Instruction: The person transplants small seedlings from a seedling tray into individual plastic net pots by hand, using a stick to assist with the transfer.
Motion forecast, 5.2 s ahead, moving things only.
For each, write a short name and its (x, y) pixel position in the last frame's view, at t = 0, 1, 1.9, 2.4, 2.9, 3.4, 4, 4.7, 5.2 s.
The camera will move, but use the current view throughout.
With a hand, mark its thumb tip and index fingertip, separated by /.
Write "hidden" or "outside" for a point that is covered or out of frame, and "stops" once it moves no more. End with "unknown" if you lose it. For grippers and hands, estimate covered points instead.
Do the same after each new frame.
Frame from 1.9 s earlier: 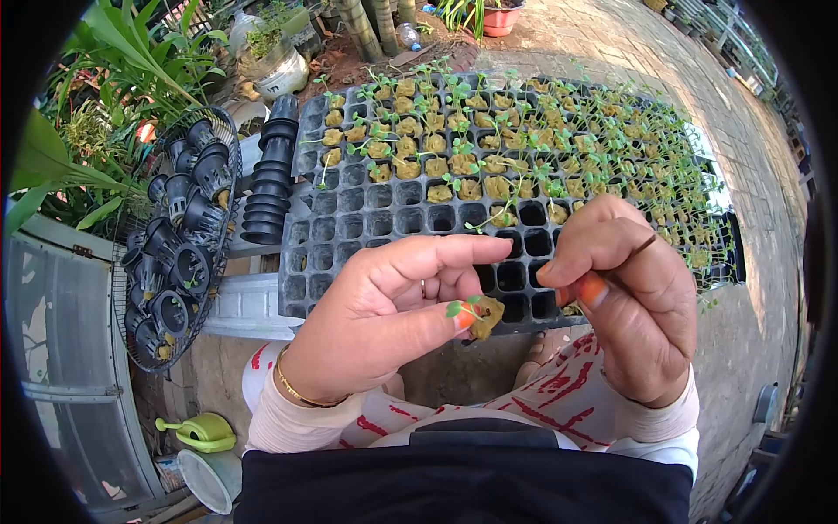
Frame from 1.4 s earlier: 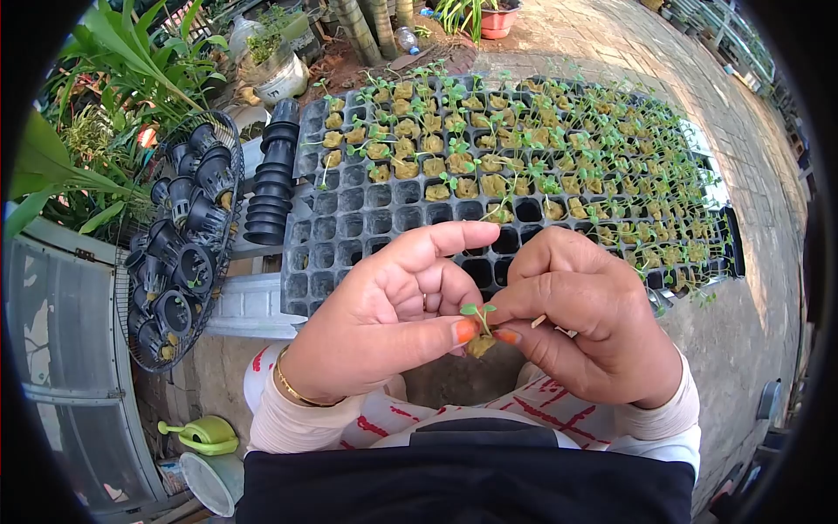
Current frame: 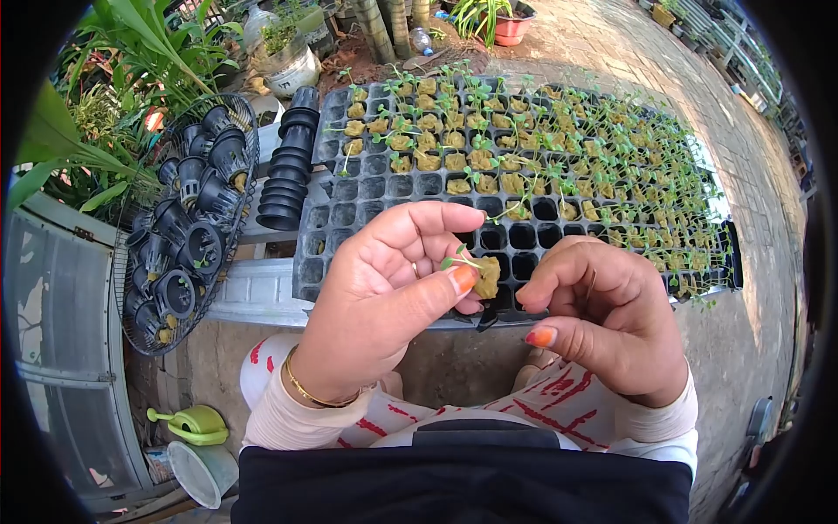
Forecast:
seedling in rockwool plug: (483, 276) (470, 278) (491, 281) (478, 275) (491, 275) (490, 280) (521, 261) (534, 286) (525, 311)
thin wooden stick: (589, 286) (568, 314) (565, 284) (541, 279) (550, 286) (558, 292) (574, 306) (590, 322) (593, 313)
black plastic net pot: (279, 216) (279, 216) (277, 217) (276, 217) (278, 219) (245, 269) (387, 282) (451, 298) (459, 305)
left hand: (473, 276)/(473, 213) (447, 279)/(455, 214) (355, 235)/(340, 180) (291, 216)/(262, 199) (293, 222)/(263, 204) (254, 292)/(230, 251) (344, 300)/(357, 234) (411, 323)/(425, 250) (422, 329)/(438, 256)
right hand: (538, 323)/(535, 302) (511, 344)/(506, 319) (485, 323)/(495, 261) (474, 309)/(477, 252) (488, 309)/(493, 250) (490, 311)/(489, 258) (536, 287)/(533, 241) (556, 301)/(540, 259) (539, 324)/(527, 290)

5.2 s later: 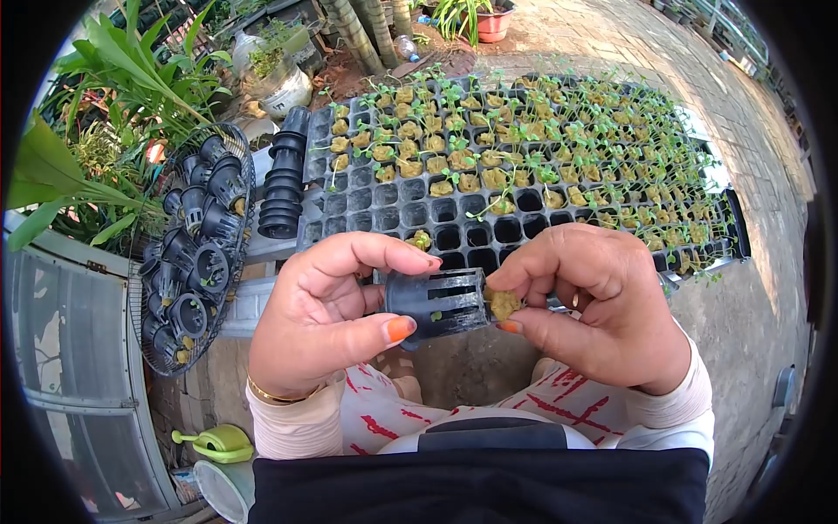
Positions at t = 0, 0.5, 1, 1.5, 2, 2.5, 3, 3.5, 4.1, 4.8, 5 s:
seedling in rockwool plug: (504, 304) (504, 299) (502, 288) (499, 294) (504, 294) (506, 297) (516, 293) (503, 294) (465, 232) (480, 243) (483, 248)
thin wooden stick: (575, 300) hidden hidden hidden hidden hidden hidden (560, 217) (557, 212) (583, 216) (578, 210)
black plastic net pot: (435, 303) (440, 303) (441, 298) (447, 295) (451, 294) (464, 301) (456, 294) (455, 249) (412, 223) (444, 212) (449, 215)
left hand: (403, 328)/(412, 258) (409, 327)/(418, 255) (412, 333)/(411, 248) (416, 326)/(411, 238) (418, 327)/(407, 235) (437, 334)/(419, 237) (415, 303)/(413, 222) (464, 371)/(422, 163) (447, 287)/(408, 165) (436, 251)/(436, 169) (458, 265)/(440, 167)
right hand: (521, 315)/(501, 282) (521, 309)/(502, 281) (517, 309)/(512, 274) (526, 305)/(515, 291) (534, 303)/(527, 294) (529, 305)/(519, 261) (528, 337)/(511, 243) (511, 292)/(489, 191) (506, 293)/(486, 176) (512, 257)/(522, 190) (514, 256)/(520, 190)

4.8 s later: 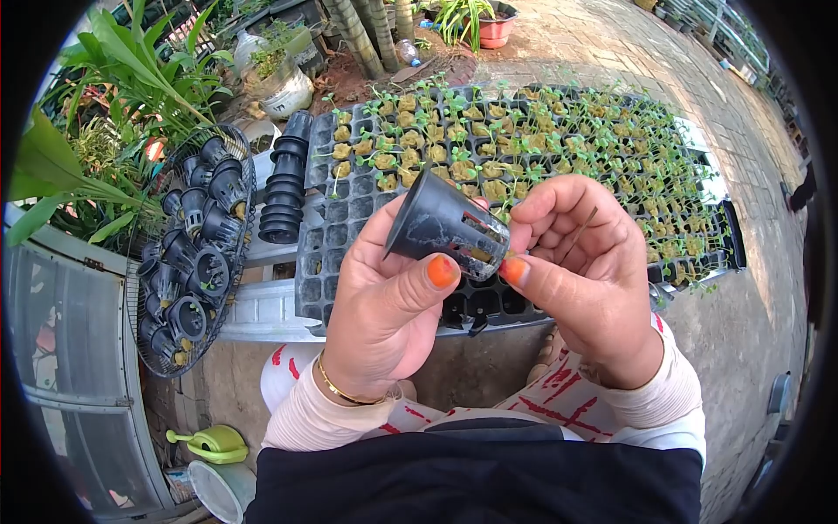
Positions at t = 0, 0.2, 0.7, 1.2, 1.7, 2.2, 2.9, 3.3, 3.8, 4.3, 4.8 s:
seedling in rockwool plug: (482, 257) (484, 262) (477, 257) (499, 256) (462, 239) (476, 250) (493, 279) (465, 279) hidden hidden hidden
thin wooden stick: (581, 233) (577, 227) (585, 231) (575, 218) (586, 246) hidden hidden hidden (222, 188) hidden hidden
black plastic net pot: (448, 227) (452, 230) (444, 227) (458, 242) (459, 257) (499, 241) (512, 225) (482, 220) (195, 190) (184, 172) hidden
left hand: (440, 266)/(439, 183) (461, 280)/(443, 180) (444, 271)/(436, 181) (473, 300)/(450, 185) (484, 302)/(441, 194) (489, 296)/(459, 198) (460, 273)/(472, 221) (425, 274)/(454, 229) (181, 229)/(196, 182) (89, 294)/(98, 257) (81, 304)/(87, 265)
right hand: (512, 271)/(524, 206) (514, 271)/(521, 206) (527, 268)/(524, 209) (526, 262)/(517, 210) (529, 331)/(516, 196) (500, 327)/(512, 175) (569, 193)/(517, 187) (548, 191)/(493, 165) (170, 158)/(198, 161) (162, 176)/(174, 174) (204, 169)/(199, 170)

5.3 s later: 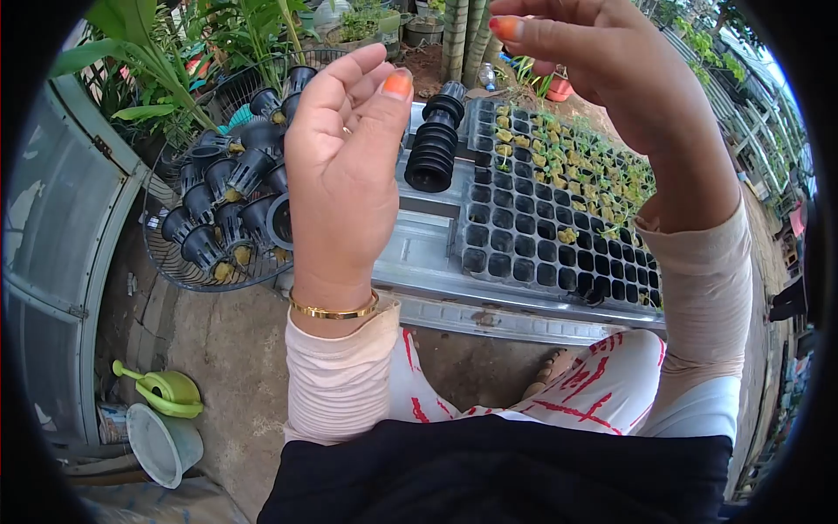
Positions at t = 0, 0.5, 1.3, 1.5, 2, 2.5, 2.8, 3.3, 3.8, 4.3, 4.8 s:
thin wooden stick: hidden (738, 202) (743, 221) (741, 219) (739, 218) (739, 222) (738, 219) (733, 215) (708, 223) (664, 237) (725, 199)
black plastic net pot: (448, 101) (448, 101) (434, 96) (437, 99) (439, 95) (441, 90) (442, 88) (433, 64) (516, 62) (584, 218) (678, 194)
black plastic net pot: hidden hidden hidden hidden hidden hidden hidden (431, 80) (525, 115) (570, 259) (450, 222)
left hand: (401, 78)/(381, 54) (496, 67)/(467, 38) (425, 109)/(414, 105) (426, 111)/(422, 110) (415, 100)/(399, 101) (418, 106)/(406, 103) (441, 106)/(426, 103) (436, 77)/(428, 67) (520, 99)/(494, 46) (568, 279)/(568, 166) (455, 250)/(420, 176)
right hand: (503, 33)/(512, 40) (719, 197)/(704, 174) (728, 216)/(717, 193) (725, 216)/(714, 191) (723, 215)/(712, 189) (723, 218)/(711, 195) (722, 215)/(711, 193) (716, 212)/(705, 189) (740, 323)/(733, 301) (639, 290)/(625, 204) (693, 214)/(680, 156)

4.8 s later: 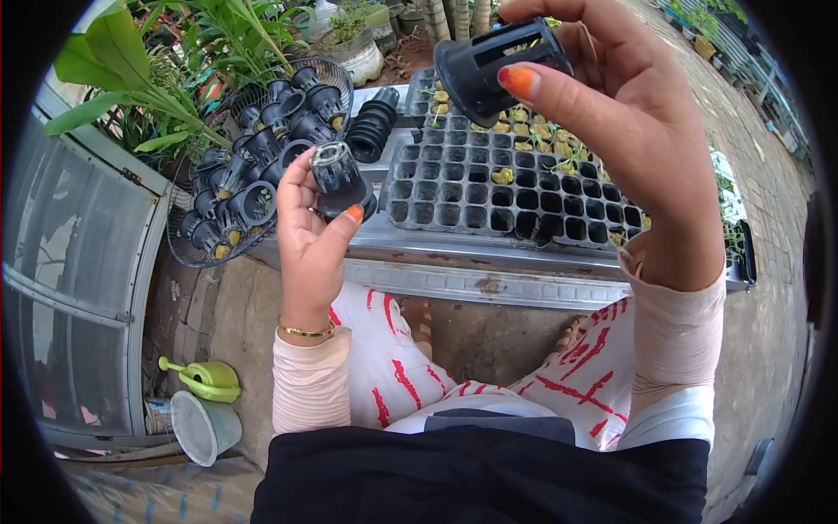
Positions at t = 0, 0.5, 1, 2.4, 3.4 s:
thin wooden stick: (589, 42) (496, 130) (449, 178) hidden (613, 166)
black plastic net pot: (500, 68) (601, 141) (445, 162) (450, 175) (450, 175)
black plastic net pot: (340, 182) (356, 204) (358, 197) stops
left hand: (350, 206)/(317, 151) (371, 228)/(327, 179) (363, 228)/(311, 174) (569, 229)/(556, 168) (575, 223)/(555, 158)
right hand: (499, 75)/(497, 26) (610, 154)/(607, 87) (465, 197)/(463, 148) (605, 176)/(591, 170) (607, 168)/(606, 165)

